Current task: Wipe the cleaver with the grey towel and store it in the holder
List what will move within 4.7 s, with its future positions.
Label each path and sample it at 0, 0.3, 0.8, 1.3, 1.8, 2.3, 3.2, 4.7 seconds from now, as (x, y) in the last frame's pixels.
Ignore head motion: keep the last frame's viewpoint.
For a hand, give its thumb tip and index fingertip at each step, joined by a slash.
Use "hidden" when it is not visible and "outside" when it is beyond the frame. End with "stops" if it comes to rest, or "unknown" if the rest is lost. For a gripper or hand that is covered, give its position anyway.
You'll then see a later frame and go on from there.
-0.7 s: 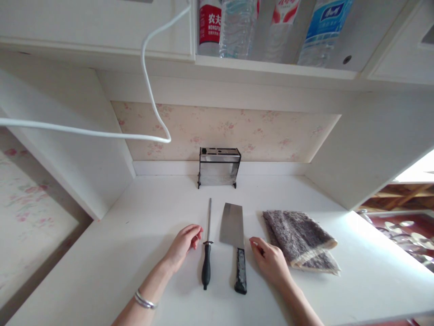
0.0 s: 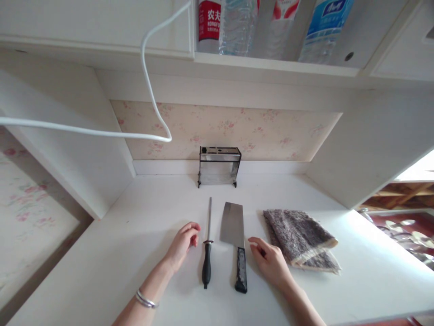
cleaver with black handle: (235, 236) (235, 236) (246, 208) (274, 144) (247, 125) (243, 133) (233, 148) (233, 148)
honing steel with black handle: (207, 244) (207, 244) (207, 244) (207, 244) (207, 244) (207, 244) (207, 241) (212, 115)
left hand: (199, 233)/(200, 232) (198, 234)/(196, 235) (198, 230)/(197, 230) (200, 227)/(200, 231) (199, 229)/(200, 233) (199, 229)/(201, 233) (207, 253)/(215, 256) (214, 106)/(211, 107)
right hand: (254, 248)/(248, 244) (257, 278)/(236, 272) (256, 236)/(256, 234) (300, 130)/(305, 131) (265, 108)/(269, 108) (256, 114)/(259, 114) (242, 173)/(241, 169) (247, 207)/(242, 213)

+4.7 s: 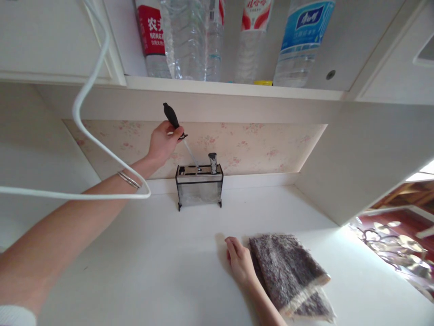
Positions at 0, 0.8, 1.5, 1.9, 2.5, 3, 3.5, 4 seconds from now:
honing steel with black handle: (182, 137) (201, 161) (258, 170) stops
black and steel knife holder: (199, 187) (199, 187) (199, 187) (214, 187) (254, 191) stops
left hand: (183, 127)/(180, 127) (204, 159)/(201, 159) (169, 166)/(173, 168) (193, 176)/(198, 176) (235, 181)/(235, 177) (195, 238)/(191, 248) (186, 292)/(186, 301) (181, 289)/(177, 306)
right hand: (229, 241)/(224, 245) (226, 237)/(223, 244) (224, 240)/(221, 245) (223, 239)/(220, 245) (224, 239)/(221, 245) (223, 241)/(221, 244) (189, 278)/(185, 284) (185, 285)/(183, 281)

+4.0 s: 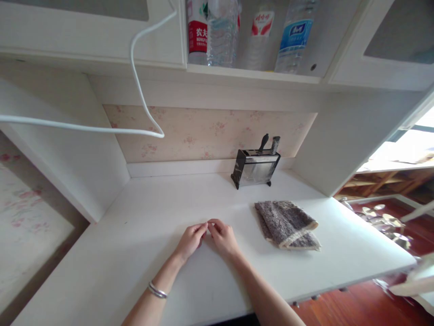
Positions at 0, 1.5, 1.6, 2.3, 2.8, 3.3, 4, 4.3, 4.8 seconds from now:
left hand: (209, 223)/(206, 237) (211, 225)/(214, 222) (211, 225)/(214, 222) (210, 225)/(213, 222) (211, 226)/(214, 223) (210, 226)/(213, 224) (209, 226)/(211, 227) (208, 225)/(211, 228) (208, 224)/(210, 230)

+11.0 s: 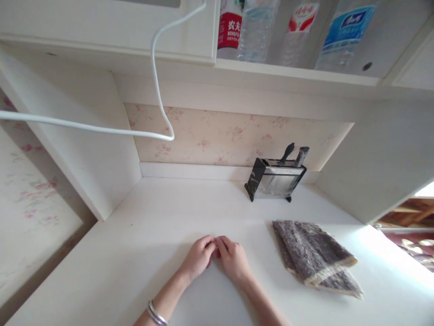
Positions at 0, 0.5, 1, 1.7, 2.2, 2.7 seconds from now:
right hand: (219, 239)/(217, 252) (219, 238)/(216, 251) (220, 239)/(216, 252) (221, 242)/(218, 250) (289, 155)/(288, 160) unknown

